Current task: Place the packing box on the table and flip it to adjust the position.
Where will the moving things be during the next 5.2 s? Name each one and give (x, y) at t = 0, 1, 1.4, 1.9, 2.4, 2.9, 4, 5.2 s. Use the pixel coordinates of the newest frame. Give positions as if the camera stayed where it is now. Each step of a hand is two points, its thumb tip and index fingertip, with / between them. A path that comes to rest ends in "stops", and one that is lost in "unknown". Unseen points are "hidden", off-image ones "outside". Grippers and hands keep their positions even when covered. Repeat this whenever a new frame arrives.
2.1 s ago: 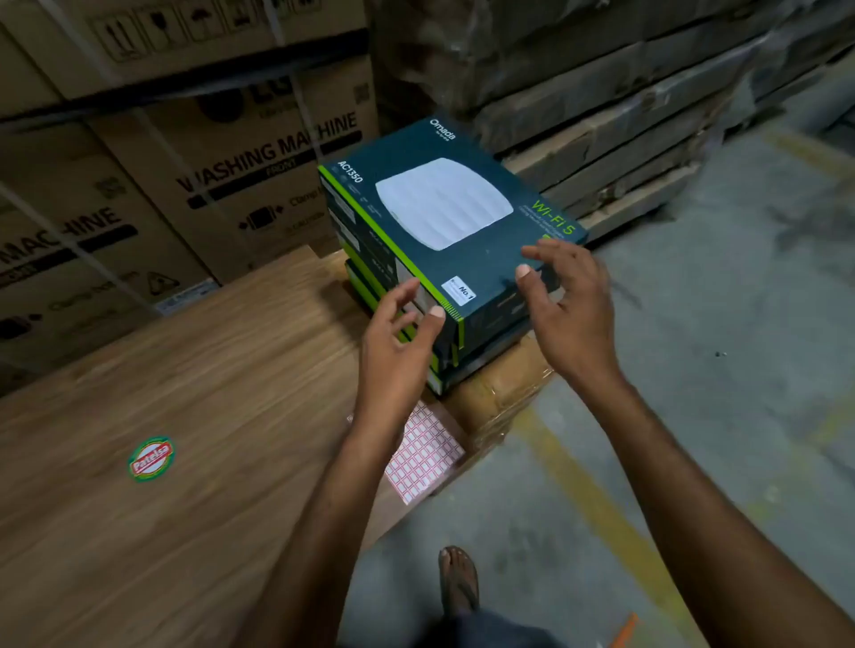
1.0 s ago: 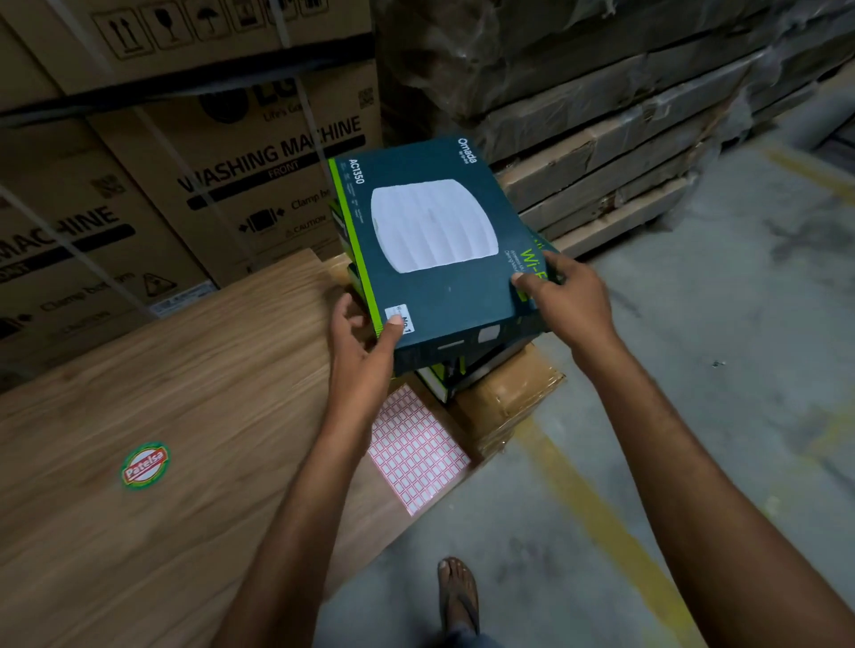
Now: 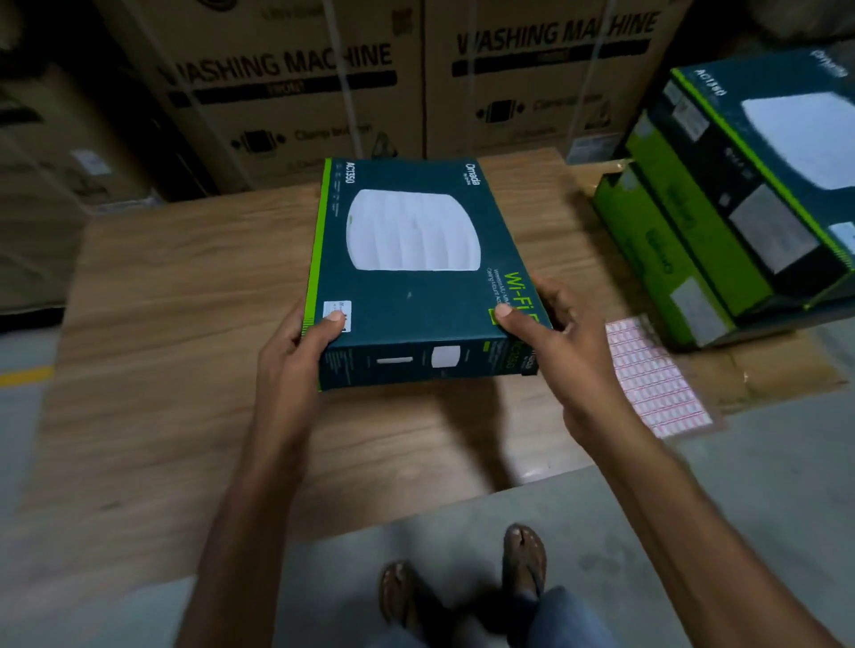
teal and green Omada Wi-Fi box: (417, 254) (421, 410) (430, 453) (427, 448) (448, 515) (453, 498) (383, 481) (350, 417)
left hand: (334, 322)/(342, 297) (357, 466)/(371, 497) (381, 550)/(371, 493) (378, 540)/(357, 502) (370, 595)/(338, 573) (363, 615)/(273, 580) (305, 560)/(132, 584) (218, 457)/(143, 413)
right hand: (498, 315)/(511, 286) (485, 425)/(487, 409) (494, 475)/(510, 422) (494, 513)/(499, 462) (521, 559)/(545, 514) (505, 559)/(557, 501) (495, 557)/(520, 454) (415, 410)/(419, 339)

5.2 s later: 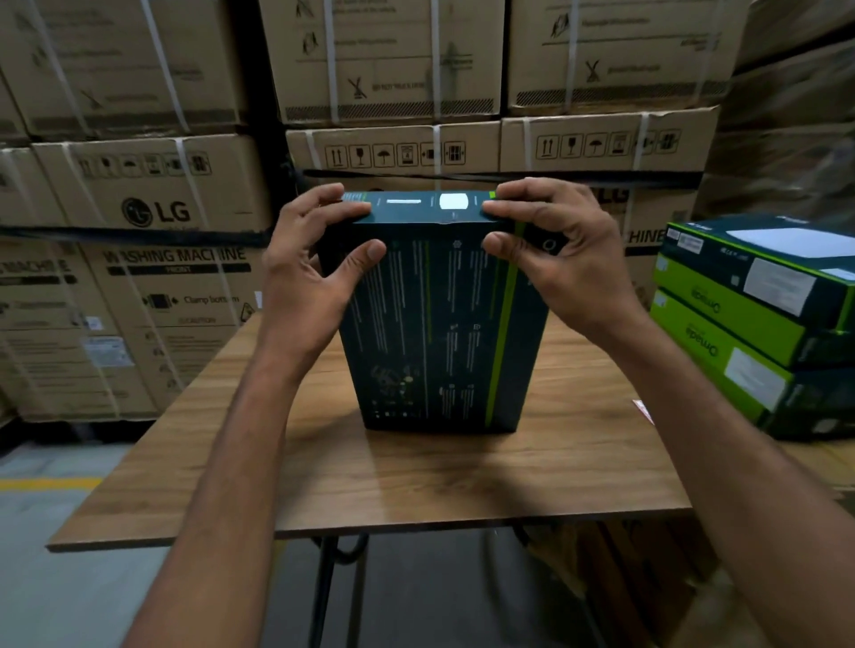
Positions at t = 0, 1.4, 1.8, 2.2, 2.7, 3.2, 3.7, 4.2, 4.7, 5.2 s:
teal and green Omada Wi-Fi box: (438, 314) (451, 339) (476, 429) (477, 447) (462, 427) (458, 419) (462, 424) (462, 363) (451, 340) (443, 351)
left hand: (377, 246)/(358, 206) (333, 218)/(362, 277) (385, 434)/(397, 403) (425, 531)/(396, 450) (488, 487)/(458, 463) (537, 490)/(494, 457) (412, 428)/(387, 426) (406, 403)/(371, 364) (398, 336)/(333, 302) (380, 329)/(323, 249)
right hand: (491, 242)/(496, 202) (562, 220)/(519, 278) (580, 399)/(557, 404) (548, 469)/(550, 442) (497, 415)/(521, 419) (467, 363)/(495, 350) (492, 426)/(515, 403) (502, 396)/(533, 342) (520, 334)/(567, 285) (532, 329)/(564, 244)

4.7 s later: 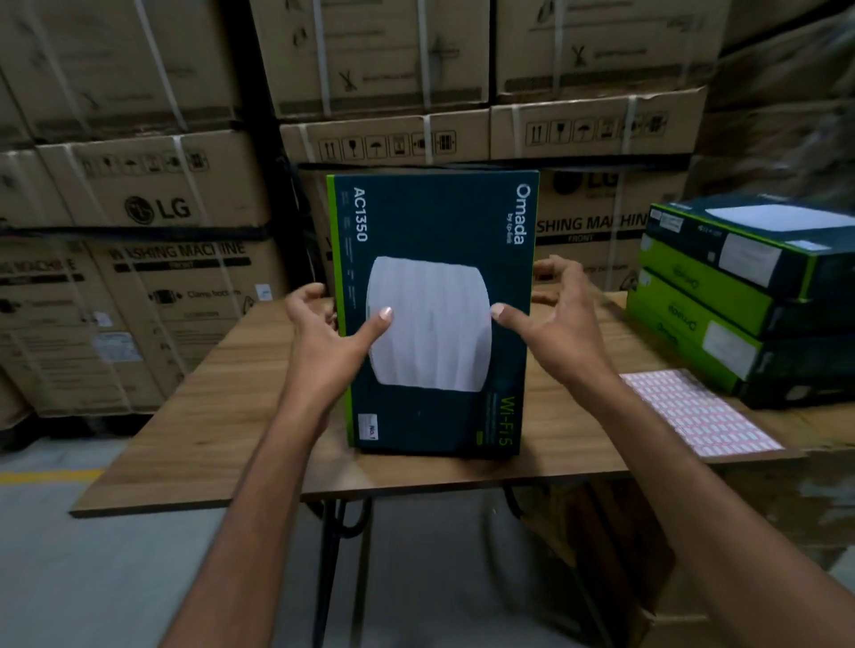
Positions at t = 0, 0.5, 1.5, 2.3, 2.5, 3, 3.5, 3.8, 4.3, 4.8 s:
teal and green Omada Wi-Fi box: (432, 315) (421, 326) (445, 392) (445, 391) (444, 389) (444, 384) (442, 385) (441, 384) (441, 385) (430, 409)
left hand: (381, 312)/(323, 284) (364, 305)/(309, 233) (404, 505)/(385, 449) (424, 494)/(412, 454) (418, 497)/(410, 454) (429, 484)/(422, 451) (470, 467)/(465, 441) (448, 480)/(441, 444) (480, 466)/(477, 444) (649, 462)/(649, 447)
right hand: (495, 308)/(539, 262) (501, 301)/(530, 222) (512, 506)/(511, 429) (473, 498)/(475, 446) (479, 496)/(477, 445) (501, 480)/(495, 438) (532, 466)/(526, 445) (528, 465)/(524, 445) (553, 461)/(548, 442) (693, 450)/(691, 435)

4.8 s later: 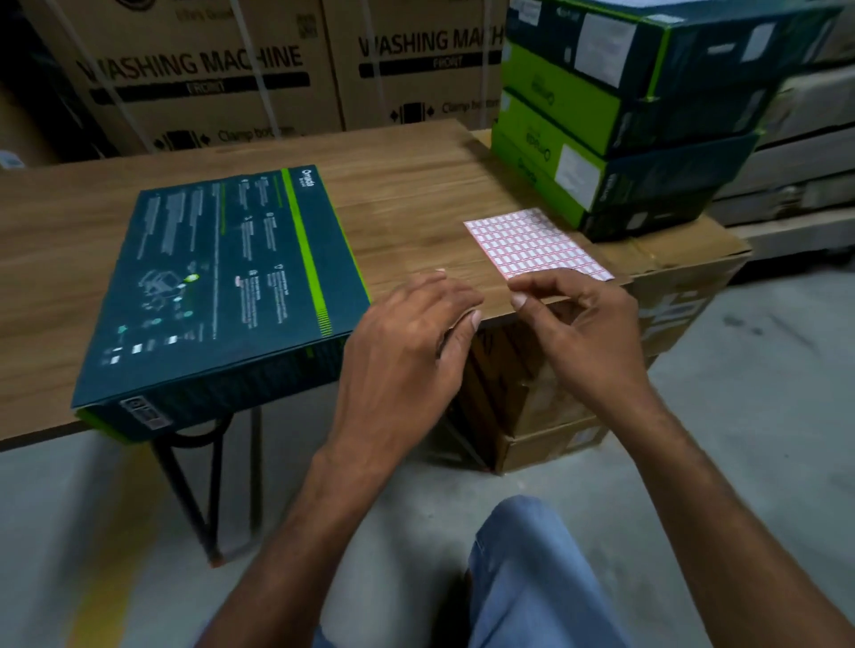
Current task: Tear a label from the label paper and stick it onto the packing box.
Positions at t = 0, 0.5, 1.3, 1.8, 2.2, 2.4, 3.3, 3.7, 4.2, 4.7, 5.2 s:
teal and green Omada Wi-Fi box: (227, 281) (227, 281) (227, 281) (227, 281) (227, 281) (227, 281) (227, 281) (227, 281) (227, 281) (227, 281) (272, 252)
small red-bordered white label: hidden hidden hidden hidden hidden (561, 277) (574, 270) (609, 240) (610, 231) (488, 261) (267, 373)
left hand: (466, 315)/(469, 298) (526, 300)/(514, 271) (539, 284)/(529, 269) (539, 289)/(544, 277) (538, 289)/(548, 276) (539, 287)/(550, 274) (544, 285)/(557, 271) (548, 281)/(547, 271) (526, 237)/(536, 222) (343, 245)/(348, 222) (196, 394)/(183, 348)
right hand: (517, 294)/(514, 276) (558, 292)/(551, 280) (583, 280)/(577, 268) (574, 282)/(570, 276) (571, 279)/(565, 274) (567, 274)/(570, 277) (587, 261)/(578, 266) (621, 236)/(604, 240) (613, 240)/(605, 236) (489, 263)/(478, 264) (279, 358)/(278, 367)

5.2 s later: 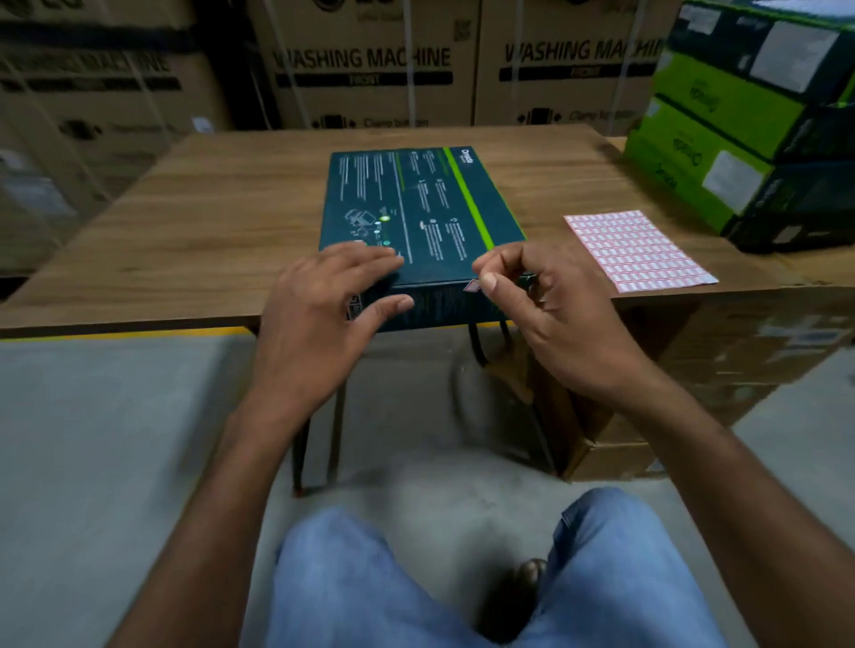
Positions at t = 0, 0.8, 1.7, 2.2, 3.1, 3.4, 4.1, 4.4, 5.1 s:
small red-bordered white label: (473, 286) (439, 286) (440, 282) (439, 279) (441, 281) (442, 281) (441, 288) (441, 280) (438, 281)
left hand: (406, 297)/(396, 262) (419, 286)/(411, 269) (418, 284)/(411, 266) (414, 284)/(409, 258) (413, 287)/(425, 268) (413, 286)/(424, 267) (418, 284)/(422, 264) (417, 284)/(412, 267) (417, 282)/(412, 267)
right hand: (486, 275)/(484, 282) (449, 278)/(451, 279) (447, 267)/(451, 271) (446, 267)/(451, 270) (448, 268)/(454, 259) (448, 293)/(456, 278) (461, 287)/(466, 286) (458, 282)/(463, 279) (456, 283)/(456, 279)

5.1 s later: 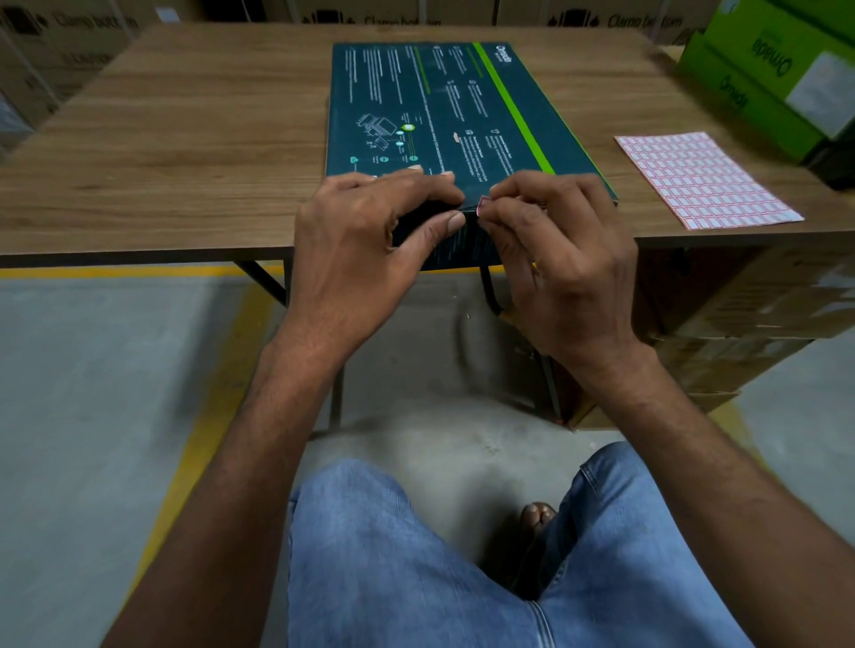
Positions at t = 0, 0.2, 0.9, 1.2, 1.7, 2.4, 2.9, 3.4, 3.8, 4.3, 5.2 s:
left hand: (457, 207)/(449, 187) (457, 207)/(450, 189) (491, 172)/(451, 185) (490, 179)/(456, 187) (474, 185)/(450, 184) (424, 239)/(423, 194) (425, 238)/(421, 198) (428, 240)/(423, 197) (425, 245)/(426, 195) (427, 241)/(424, 191) (423, 223)/(423, 192)
right hand: (506, 209)/(505, 205) (509, 207)/(504, 202) (522, 214)/(507, 199) (515, 196)/(519, 203) (489, 210)/(508, 176) (490, 217)/(491, 189) (488, 212)/(485, 186) (487, 216)/(485, 190) (489, 223)/(488, 192) (483, 218)/(480, 186) (506, 197)/(500, 170)

